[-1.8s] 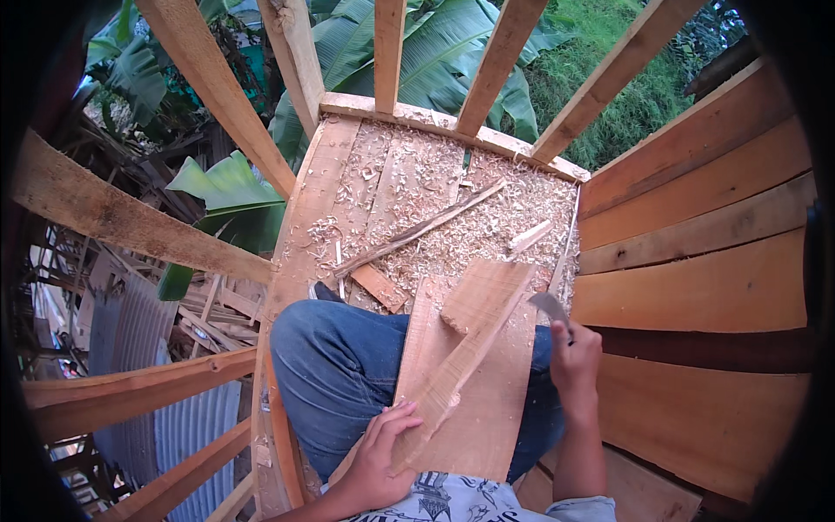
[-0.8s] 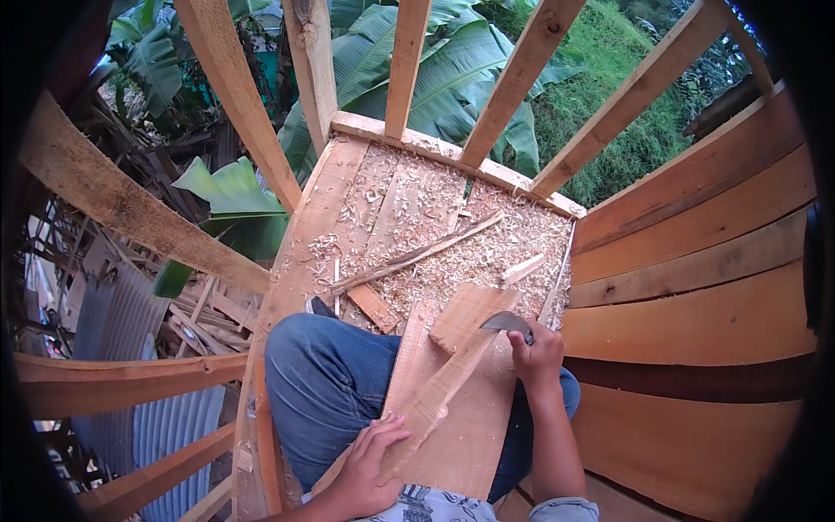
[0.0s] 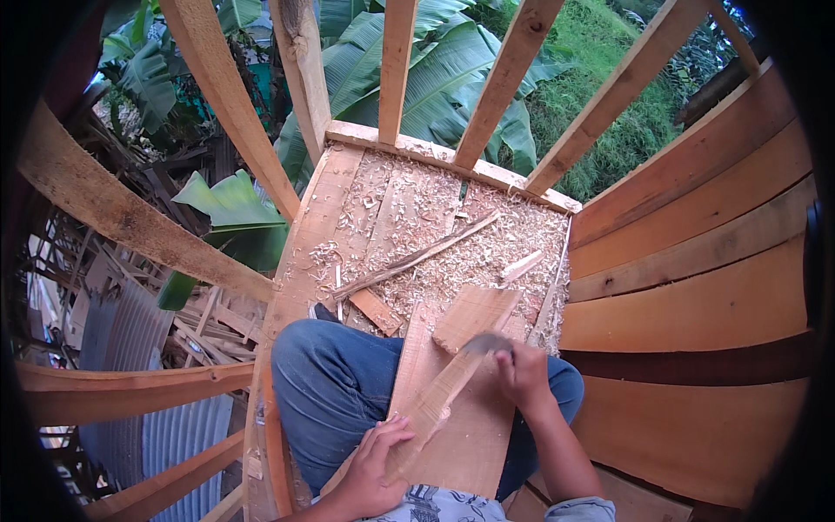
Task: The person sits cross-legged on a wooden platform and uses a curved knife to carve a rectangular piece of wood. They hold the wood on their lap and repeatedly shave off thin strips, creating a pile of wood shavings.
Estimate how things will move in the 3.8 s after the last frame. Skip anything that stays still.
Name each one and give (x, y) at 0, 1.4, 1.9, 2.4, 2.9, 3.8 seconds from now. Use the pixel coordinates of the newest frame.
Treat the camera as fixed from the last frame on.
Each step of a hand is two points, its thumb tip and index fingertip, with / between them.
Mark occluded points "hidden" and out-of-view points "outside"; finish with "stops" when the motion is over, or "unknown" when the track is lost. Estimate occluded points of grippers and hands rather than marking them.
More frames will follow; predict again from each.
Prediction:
curved knife: (492, 343) (489, 330) (464, 369) (469, 375) (521, 331) (540, 303)
right hand: (494, 357)/(508, 362) (486, 352)/(495, 360) (478, 370)/(491, 374) (473, 389)/(499, 390) (515, 355)/(531, 369) (525, 331)/(532, 351)

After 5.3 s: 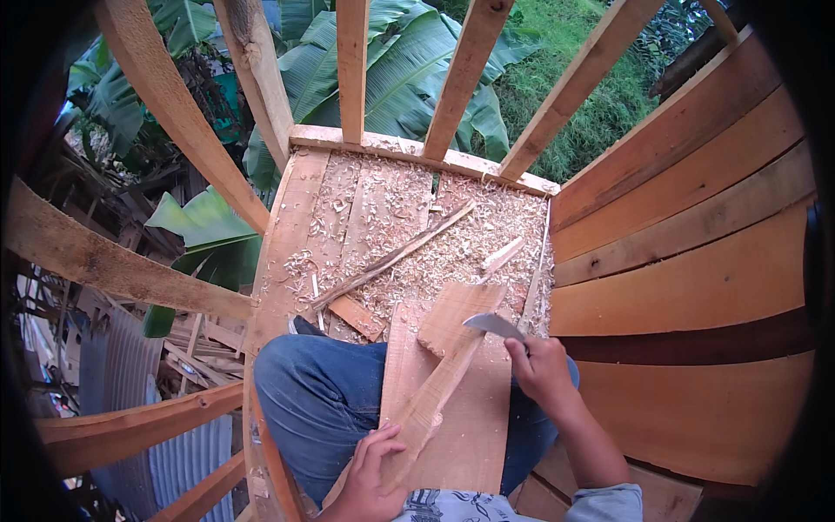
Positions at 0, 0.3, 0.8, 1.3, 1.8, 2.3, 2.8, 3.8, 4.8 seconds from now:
curved knife: (498, 326) (484, 342) (501, 314) (463, 368) (455, 383) (474, 346) (510, 316) (515, 278) (487, 282)
long notched wood piece with wide end: (437, 384) (436, 384) (438, 382) (436, 386) (436, 382) (435, 384) (440, 385) (425, 381) (395, 408)
left hand: (402, 484)/(403, 448) (402, 483)/(400, 447) (404, 482)/(402, 448) (406, 482)/(402, 448) (399, 482)/(400, 450) (398, 484)/(399, 452) (398, 483)/(403, 452) (386, 485)/(387, 451) (352, 493)/(355, 443)
right hand: (496, 350)/(517, 362) (484, 359)/(504, 365) (494, 334)/(510, 349) (479, 349)/(500, 353) (479, 351)/(501, 353) (483, 353)/(502, 359) (506, 334)/(527, 351) (509, 294)/(510, 315) (486, 305)/(488, 316)

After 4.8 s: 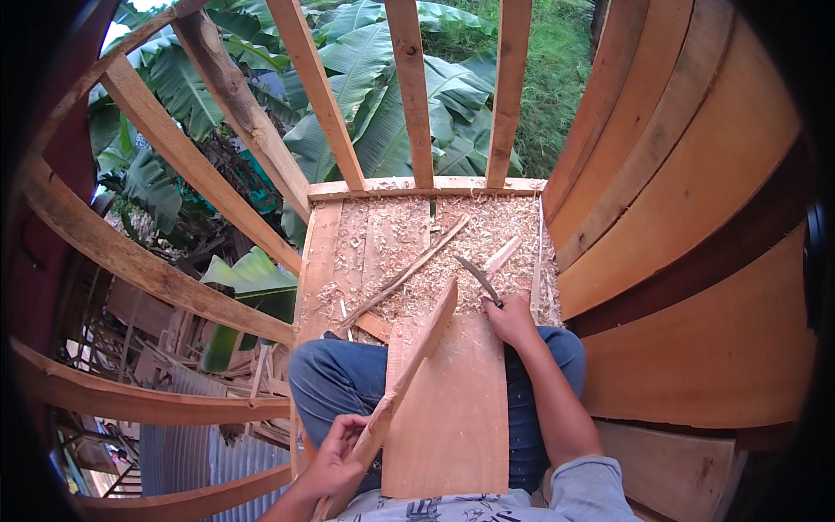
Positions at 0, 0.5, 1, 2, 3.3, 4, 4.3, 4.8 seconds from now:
curved knife: (483, 281) (434, 345) (479, 274) (423, 344) (456, 300) (446, 354) (471, 321) (515, 276)
long notched wood piece with wide end: (398, 389) (395, 382) (405, 372) (406, 375) (420, 378) (433, 384) (435, 383) (442, 384)
left hand: (361, 467)/(364, 420) (362, 464)/(362, 422) (376, 464)/(370, 429) (383, 467)/(373, 430) (383, 470)/(382, 436) (390, 471)/(394, 440) (395, 468)/(395, 442) (399, 470)/(395, 441)
right hand: (483, 299)/(492, 312) (445, 348)/(475, 353) (474, 289)/(499, 307) (432, 338)/(471, 340) (451, 322)/(486, 331) (462, 342)/(497, 342) (485, 310)/(512, 329) (509, 302)/(535, 315)

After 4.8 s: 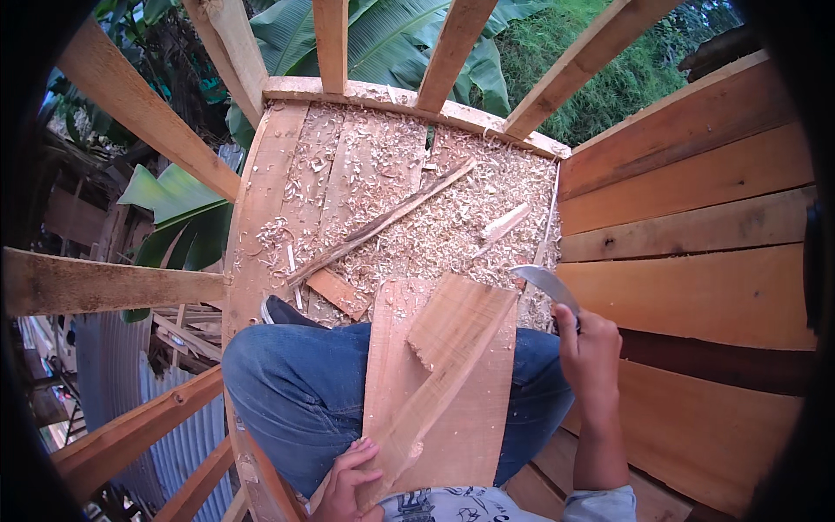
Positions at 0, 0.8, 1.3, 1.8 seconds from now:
curved knife: (553, 287) (541, 347) (499, 357) (585, 277)
long notched wood piece with wide end: (429, 397) (444, 403) stops
right hand: (542, 324)/(561, 340) (549, 357)/(569, 375) (517, 364)/(552, 374) (578, 312)/(595, 335)

